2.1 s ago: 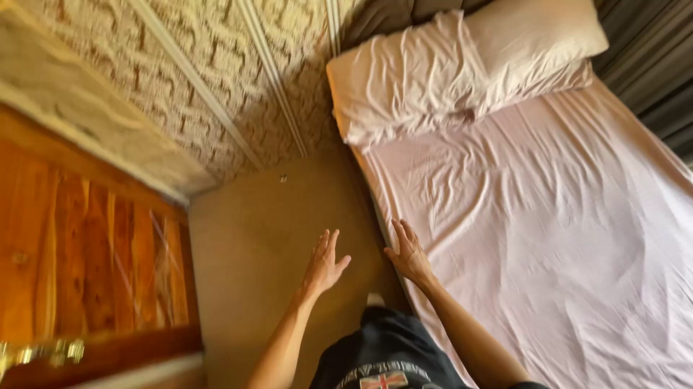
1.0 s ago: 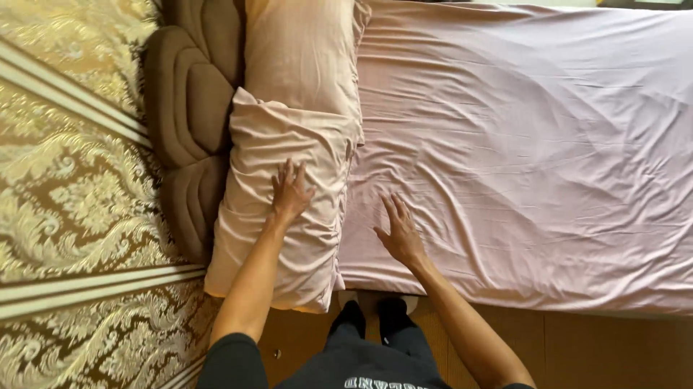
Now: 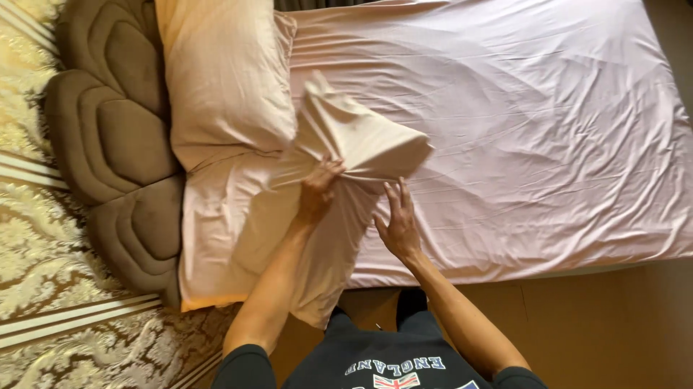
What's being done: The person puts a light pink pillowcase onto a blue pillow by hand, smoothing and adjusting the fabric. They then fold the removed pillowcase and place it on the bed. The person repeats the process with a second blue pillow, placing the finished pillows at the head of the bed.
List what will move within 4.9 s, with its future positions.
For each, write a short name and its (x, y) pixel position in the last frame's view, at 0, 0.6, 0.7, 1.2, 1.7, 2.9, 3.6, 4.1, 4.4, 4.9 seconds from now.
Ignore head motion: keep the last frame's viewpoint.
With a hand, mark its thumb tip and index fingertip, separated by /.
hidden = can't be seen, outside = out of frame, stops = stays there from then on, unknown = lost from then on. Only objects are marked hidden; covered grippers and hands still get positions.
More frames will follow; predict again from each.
light pink pillowcase: (323, 194) (444, 184) (436, 181) (395, 171) (408, 166) (405, 142) (417, 153) (432, 137) (443, 140) (448, 148)
left hand: (324, 182)/(342, 167) (414, 195)/(415, 186) (400, 196)/(399, 187) (370, 210)/(361, 197) (383, 214)/(378, 192) (357, 194)/(339, 199) (378, 159)/(367, 151) (408, 148)/(382, 143) (415, 153)/(392, 136) (411, 144)/(404, 132)
right hand: (374, 214)/(388, 183) (481, 203)/(499, 176) (472, 199)/(487, 172) (422, 181)/(426, 153) (444, 173)/(449, 148) (456, 159)/(458, 138) (461, 212)/(454, 212) (444, 156)/(457, 142) (461, 152)/(473, 139) (458, 136)/(461, 122)

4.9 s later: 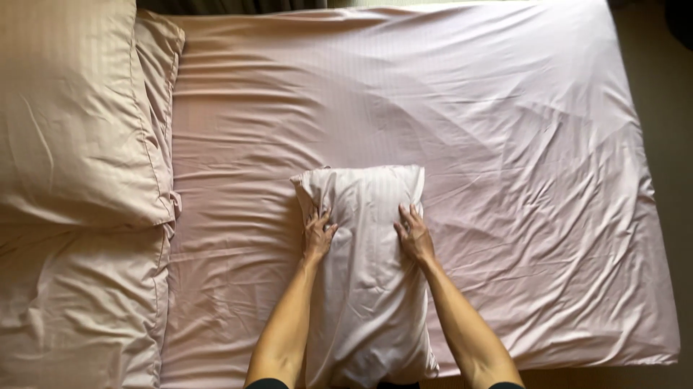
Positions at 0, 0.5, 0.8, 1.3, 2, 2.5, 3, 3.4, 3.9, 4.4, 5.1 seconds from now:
light pink pillowcase: (366, 270) (361, 281) (359, 281) (362, 289) (357, 301) (364, 298) (363, 312) (372, 319) (365, 319) (366, 342) (373, 348)
blue pillow with sailboat print: hidden (311, 196) (305, 208) (381, 202) (343, 206) (368, 204) (365, 219) (377, 227) (360, 226) (360, 250) (364, 253)
left hand: (337, 225)/(330, 208) (320, 262)/(318, 255) (311, 281)/(309, 276) (312, 223)/(298, 210) (291, 275)/(292, 275) (303, 288)/(307, 285) (295, 283)/(298, 271) (307, 300)/(313, 295) (307, 279)/(306, 271) (302, 317)/(298, 310) (313, 311)/(314, 301)
right hand: (393, 222)/(400, 202) (396, 242)/(399, 235) (392, 223)/(396, 219) (413, 270)/(415, 273) (403, 248)/(403, 251) (421, 279)/(416, 278) (422, 304)/(418, 300) (441, 322)/(436, 320) (425, 268)/(422, 262) (423, 306)/(420, 302) (427, 305)/(417, 299)

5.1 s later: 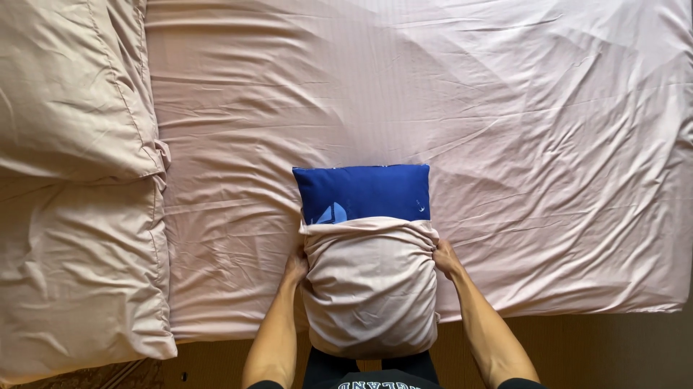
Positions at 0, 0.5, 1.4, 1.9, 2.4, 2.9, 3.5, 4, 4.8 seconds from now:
light pink pillowcase: (370, 286) (368, 284) (369, 203) (369, 225) (367, 236) (367, 226) (367, 242) (371, 238) (364, 241)
blue pillow with sailboat print: (364, 193) (366, 192) (367, 87) (368, 112) (364, 130) (360, 116) (366, 128) (378, 121) (381, 134)
left hand: (311, 250)/(312, 240) (302, 241)/(289, 228) (329, 205)/(324, 197) (320, 255)/(317, 251) (333, 262)/(334, 260) (305, 235)/(303, 211) (309, 251)/(308, 244) (319, 277)/(313, 266) (297, 292)/(291, 281)
right hand: (427, 247)/(417, 242) (433, 238)/(445, 223) (409, 190)/(422, 173) (424, 239)/(427, 232) (415, 256)/(407, 251) (422, 222)/(422, 206) (424, 241)/(422, 231) (430, 256)/(431, 252) (397, 311)/(402, 289)

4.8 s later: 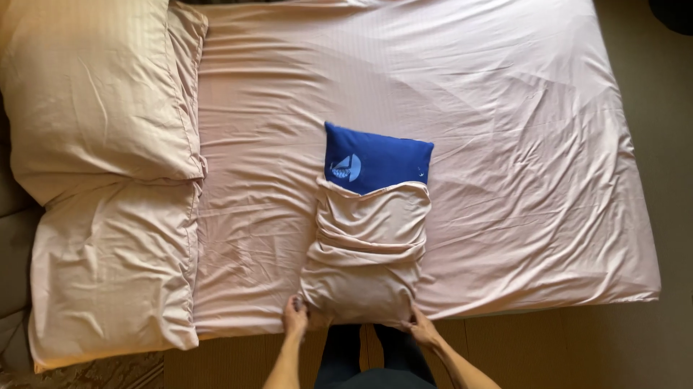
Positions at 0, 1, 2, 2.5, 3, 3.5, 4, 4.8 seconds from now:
light pink pillowcase: (366, 253) (363, 281) (360, 286) (367, 165) (361, 168) (358, 172) (367, 183) (361, 195)
blue pillow with sailboat print: (376, 160) (385, 198) (375, 208) (365, 79) (364, 87) (364, 96) (371, 104) (366, 110)
left hand: (305, 304)/(299, 295) (303, 276)/(310, 271) (323, 260)/(318, 259) (333, 188)/(315, 171) (341, 191)/(343, 185) (337, 201)/(337, 189) (337, 210)/(339, 206) (311, 226)/(307, 221)
right hand: (401, 318)/(404, 300) (421, 280)/(416, 277) (413, 273)/(411, 263) (409, 177)/(420, 163) (394, 216)/(392, 227) (391, 192)/(391, 188) (404, 180)/(406, 165) (412, 226)/(413, 221)

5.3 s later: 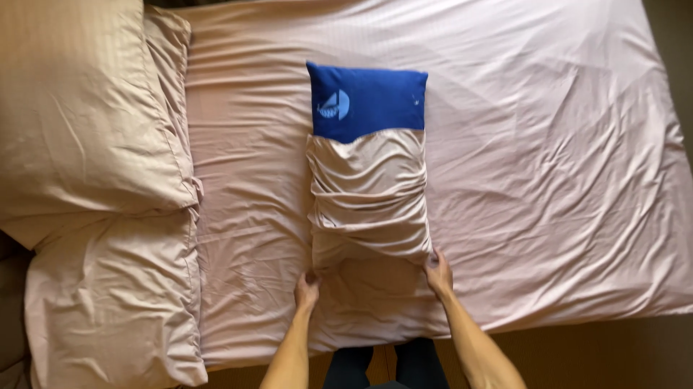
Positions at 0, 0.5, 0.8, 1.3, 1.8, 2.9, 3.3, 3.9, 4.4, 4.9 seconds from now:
light pink pillowcase: (368, 205) (363, 251) (367, 256) (371, 255) (370, 253) (377, 254) (370, 262) (363, 275) (355, 274) (355, 171)
blue pillow with sailboat print: (367, 103) (358, 130) (366, 143) (372, 166) (378, 162) (367, 184) (370, 190) (359, 189) (351, 179) (340, 79)
left hand: (320, 276)/(312, 270) (315, 306)/(311, 310) (316, 332)/(309, 327) (325, 301)/(325, 295) (315, 246)/(303, 232) (321, 233)/(323, 234) (318, 241)/(322, 240) (321, 259)/(322, 262) (325, 209)/(313, 201) (333, 144)/(311, 119)
right hand: (422, 261)/(428, 251) (422, 302)/(421, 304) (429, 326)/(429, 321) (416, 302)/(414, 293) (424, 234)/(422, 225) (424, 242)/(421, 235) (418, 258)/(411, 251) (416, 256)/(412, 241) (394, 210)/(397, 205) (377, 142)/(388, 118)

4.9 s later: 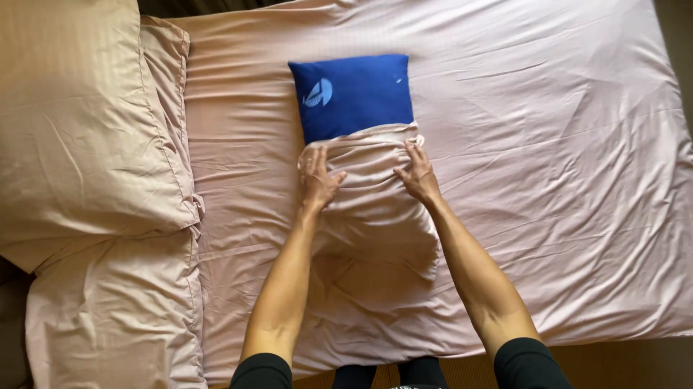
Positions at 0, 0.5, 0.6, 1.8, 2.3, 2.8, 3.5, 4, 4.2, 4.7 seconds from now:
light pink pillowcase: (370, 200) (368, 225) (368, 228) (358, 237) (365, 239) (369, 258) (365, 251) (367, 260) (372, 268) (370, 256)
blue pillow with sailboat print: (353, 99) (371, 117) (369, 122) (356, 138) (358, 139) (358, 151) (360, 138) (363, 147) (362, 156) (361, 156)
left hand: (346, 170)/(320, 143) (348, 230)/(345, 217) (346, 236)/(344, 227) (325, 225)/(299, 203) (320, 217)/(309, 204) (316, 246)/(312, 231) (300, 253)/(305, 240) (293, 259)/(305, 250) (290, 262)/(305, 253) (316, 264)/(307, 263)
right hand: (394, 169)/(406, 142) (394, 236)/(400, 228) (396, 229)/(403, 217) (410, 232)/(411, 231) (415, 209)/(411, 208) (429, 221)/(411, 218) (449, 226)/(426, 218) (450, 235)/(426, 227) (453, 238)/(427, 230) (418, 244)/(422, 231)

